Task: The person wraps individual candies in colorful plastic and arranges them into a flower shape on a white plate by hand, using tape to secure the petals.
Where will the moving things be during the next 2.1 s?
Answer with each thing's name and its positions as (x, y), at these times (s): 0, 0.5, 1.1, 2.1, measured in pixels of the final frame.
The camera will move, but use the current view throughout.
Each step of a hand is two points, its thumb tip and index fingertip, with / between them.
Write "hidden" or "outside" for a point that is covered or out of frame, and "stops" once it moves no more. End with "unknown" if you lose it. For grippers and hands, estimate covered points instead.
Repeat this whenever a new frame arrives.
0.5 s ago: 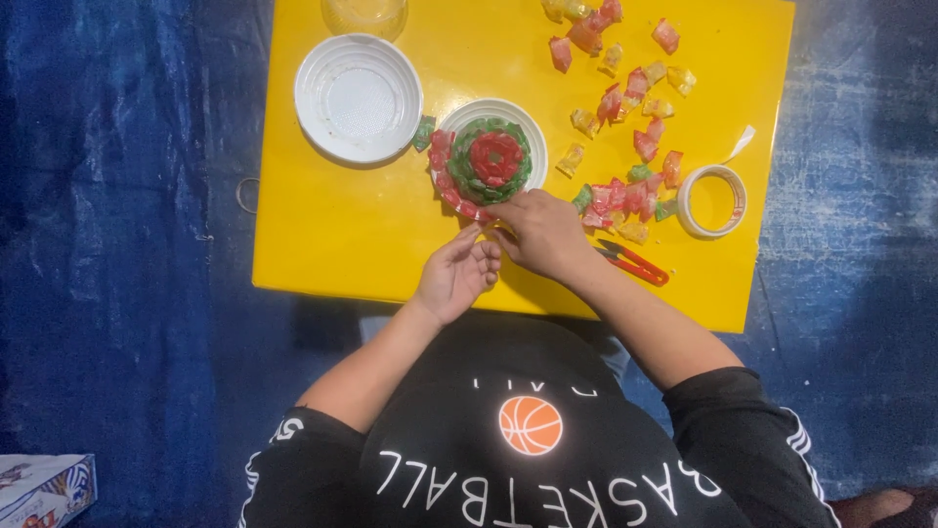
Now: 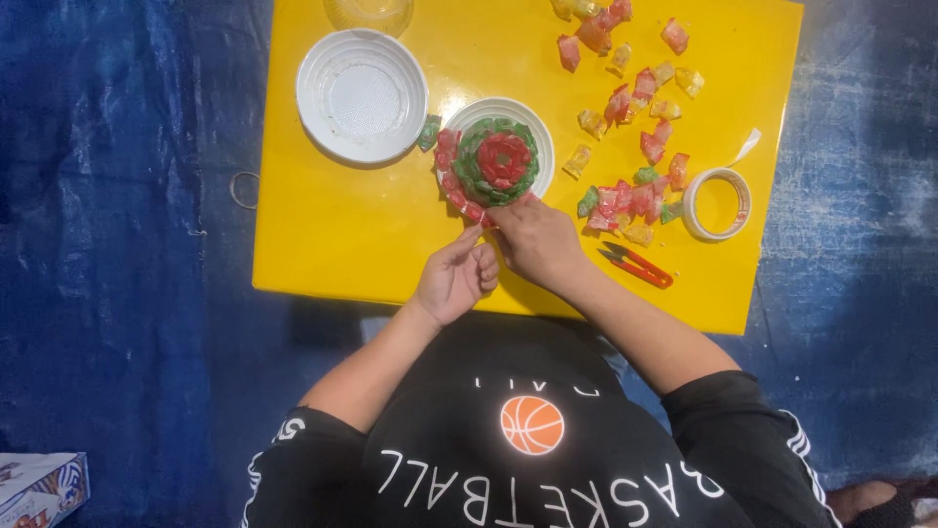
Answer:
left hand: (475, 236)/(487, 223) (478, 237)/(493, 224) (457, 242)/(459, 233) (449, 228)/(450, 255)
right hand: (493, 232)/(491, 218) (496, 241)/(493, 218) (535, 257)/(531, 241) (648, 148)/(679, 103)

